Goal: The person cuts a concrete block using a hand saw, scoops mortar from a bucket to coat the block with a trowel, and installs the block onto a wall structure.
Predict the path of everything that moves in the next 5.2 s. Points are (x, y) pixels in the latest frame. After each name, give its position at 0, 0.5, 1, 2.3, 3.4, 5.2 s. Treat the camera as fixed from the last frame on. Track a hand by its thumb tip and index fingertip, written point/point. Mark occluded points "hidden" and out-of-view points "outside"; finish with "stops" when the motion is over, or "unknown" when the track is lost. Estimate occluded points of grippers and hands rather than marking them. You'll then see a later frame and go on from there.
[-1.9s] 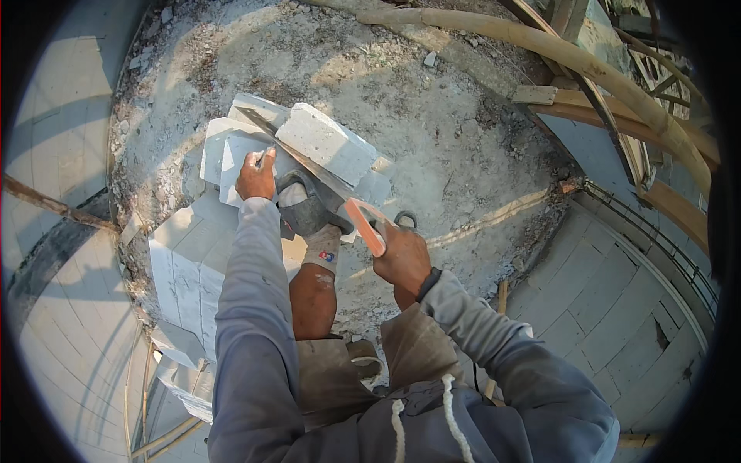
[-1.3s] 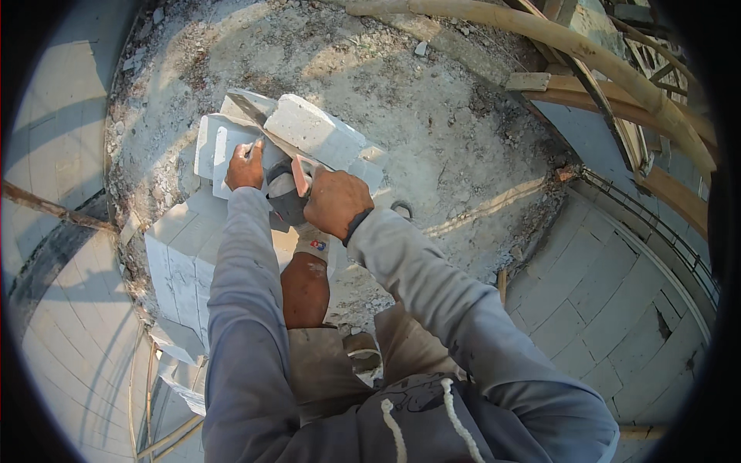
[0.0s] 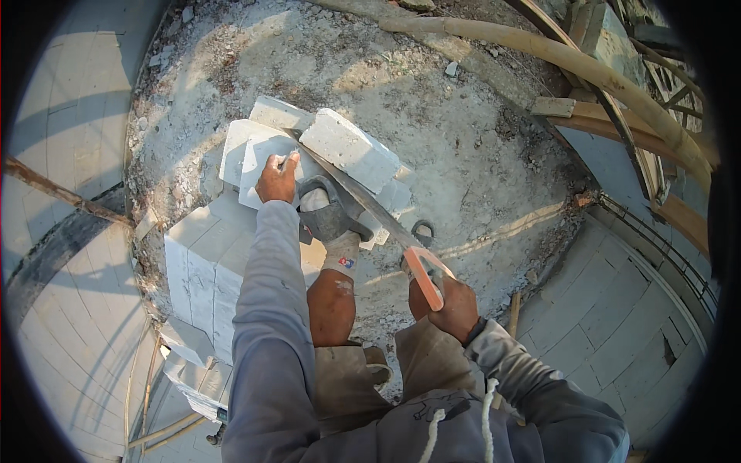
hand saw with orange handle: (384, 220) (385, 215) (389, 221) (309, 145) (381, 226) (380, 228)
right hand: (419, 287)/(421, 272) (419, 284)/(420, 265) (420, 287)/(425, 272) (309, 206)/(327, 197) (419, 297)/(425, 288) (414, 291)/(417, 278)

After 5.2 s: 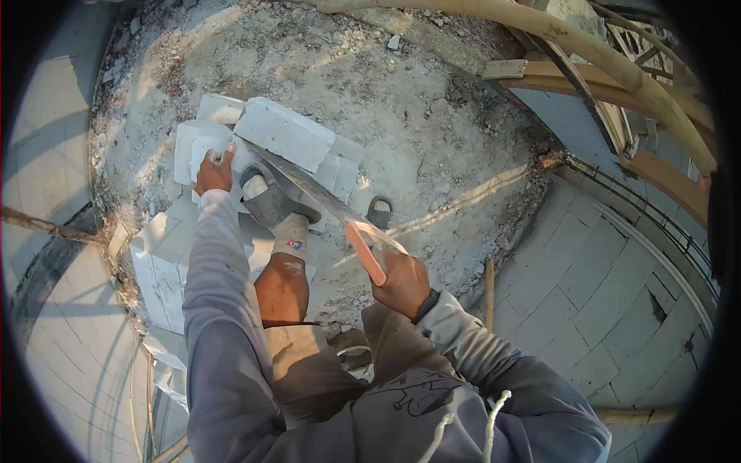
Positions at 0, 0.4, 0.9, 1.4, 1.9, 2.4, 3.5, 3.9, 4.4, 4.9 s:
hand saw with orange handle: (328, 201) (309, 179) (328, 197) (344, 204) (361, 222) (351, 215) (342, 194) (366, 224) (367, 226) (363, 222)
right hand: (370, 264)/(371, 250) (352, 250)/(356, 234) (375, 270)/(376, 248) (392, 277)/(392, 259) (411, 302)/(410, 279) (396, 290)/(398, 274) (389, 265)/(388, 239) (427, 297)/(423, 278) (419, 296)/(420, 280) (409, 290)/(409, 263)

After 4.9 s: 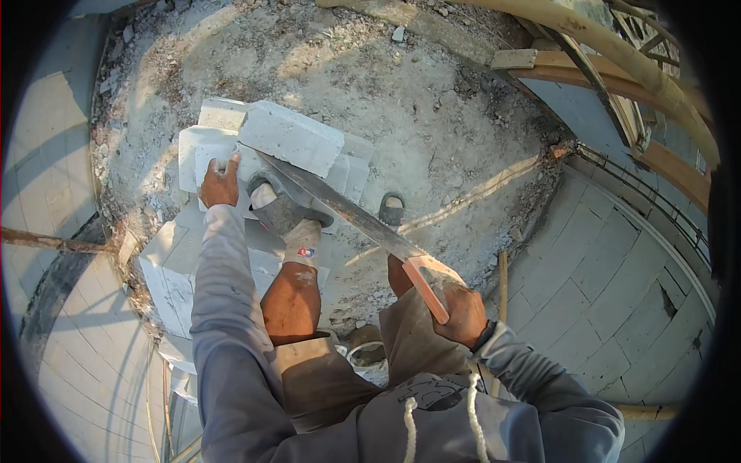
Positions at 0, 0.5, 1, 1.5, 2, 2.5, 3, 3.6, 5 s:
hand saw with orange handle: (374, 229) (379, 231) (371, 221) (379, 230) (379, 226) (377, 223) (377, 219) (320, 178) (370, 209)
left hand: (235, 156)/(217, 160) (239, 154)/(219, 158) (236, 154)/(220, 159) (233, 152)/(222, 162) (235, 156)/(222, 167) (235, 152)/(223, 166) (235, 151)/(220, 162) (253, 152)/(228, 150) (245, 158)/(222, 159)
right hand: (423, 295)/(422, 268) (434, 316)/(434, 287) (417, 287)/(417, 263) (429, 309)/(431, 275) (425, 291)/(426, 263) (422, 297)/(424, 268) (427, 290)/(429, 262) (331, 236)/(336, 219) (416, 279)/(417, 259)

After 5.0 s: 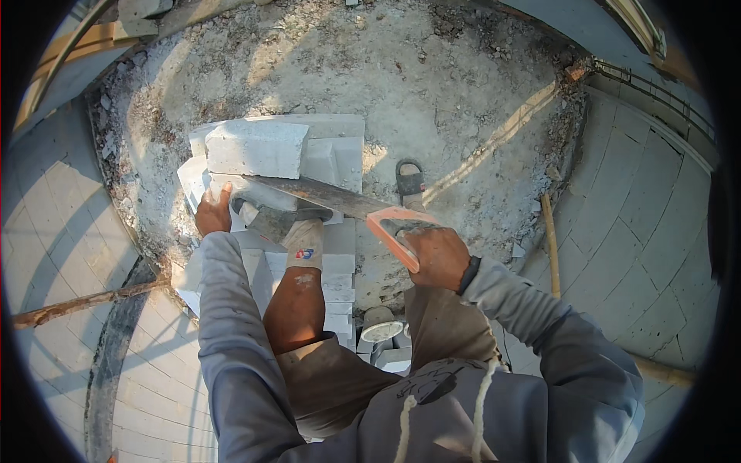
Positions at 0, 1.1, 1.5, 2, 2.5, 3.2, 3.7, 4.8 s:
hand saw with orange handle: (345, 203) (321, 185) (336, 187) (326, 183) (323, 185) (323, 192) (334, 190) (372, 214)
right hand: (413, 265)/(410, 242) (356, 238)/(356, 226) (382, 239)/(380, 224) (372, 235)/(370, 218) (370, 240)/(366, 220) (365, 246)/(364, 229) (382, 242)/(376, 224) (437, 278)/(430, 252)

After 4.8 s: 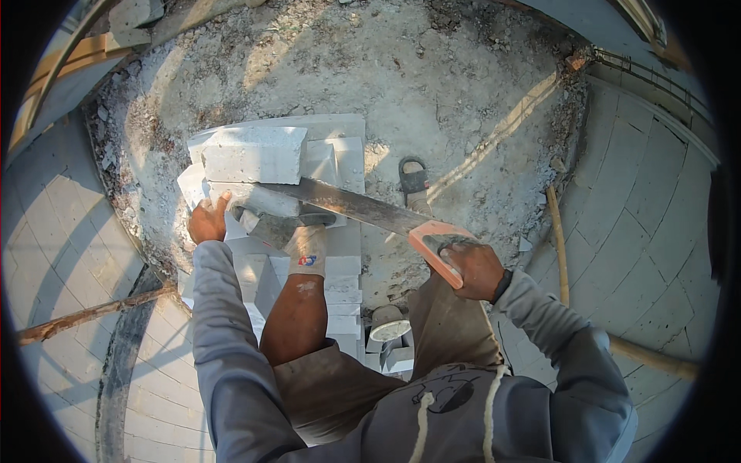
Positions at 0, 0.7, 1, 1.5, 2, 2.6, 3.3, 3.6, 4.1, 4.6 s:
hand saw with orange handle: (380, 214) (328, 178) (382, 214) (393, 216) (390, 213) (367, 196) (333, 180) (380, 207) (323, 184) (355, 205)
left hand: (229, 196)/(211, 204) (243, 179)/(221, 188) (228, 194)/(210, 206) (227, 192)/(211, 207) (227, 192)/(210, 207) (228, 196)/(211, 210) (237, 182)/(220, 196) (225, 196)/(208, 210) (217, 132)/(191, 130) (230, 132)/(199, 150)
right hand: (448, 279)/(440, 252) (368, 228)/(365, 211) (446, 278)/(440, 254) (455, 276)/(453, 255) (449, 270)/(444, 249) (425, 250)/(419, 230) (364, 232)/(361, 221) (436, 270)/(431, 249) (345, 239)/(344, 226) (401, 276)/(401, 259)

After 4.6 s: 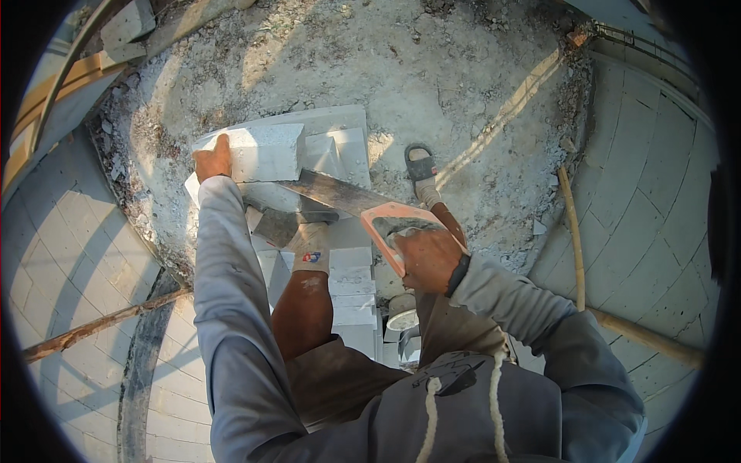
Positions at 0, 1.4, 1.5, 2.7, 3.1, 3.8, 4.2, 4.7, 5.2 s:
hand saw with orange handle: (353, 199) (360, 161) (362, 167) (379, 149) (415, 134) (405, 228) (406, 209) (354, 166) (352, 168)
white concrete block piece: (259, 153) (308, 123) (307, 125) (325, 115) (303, 62) (352, 220) (345, 206) (341, 200) (338, 203)
left hand: (226, 137)/(198, 157) (265, 121)/(238, 131) (271, 119)/(244, 127) (316, 124)/(291, 108) (282, 69)/(282, 82) (313, 224)/(339, 209) (309, 208)/(335, 194) (306, 216)/(341, 200) (300, 213)/(328, 197)
right hand: (403, 268)/(403, 251) (384, 206)/(383, 195) (396, 213)/(394, 203) (431, 197)/(426, 180) (461, 206)/(462, 192) (480, 297)/(480, 287) (480, 279)/(478, 269) (419, 221)/(417, 212) (419, 222)/(420, 212)

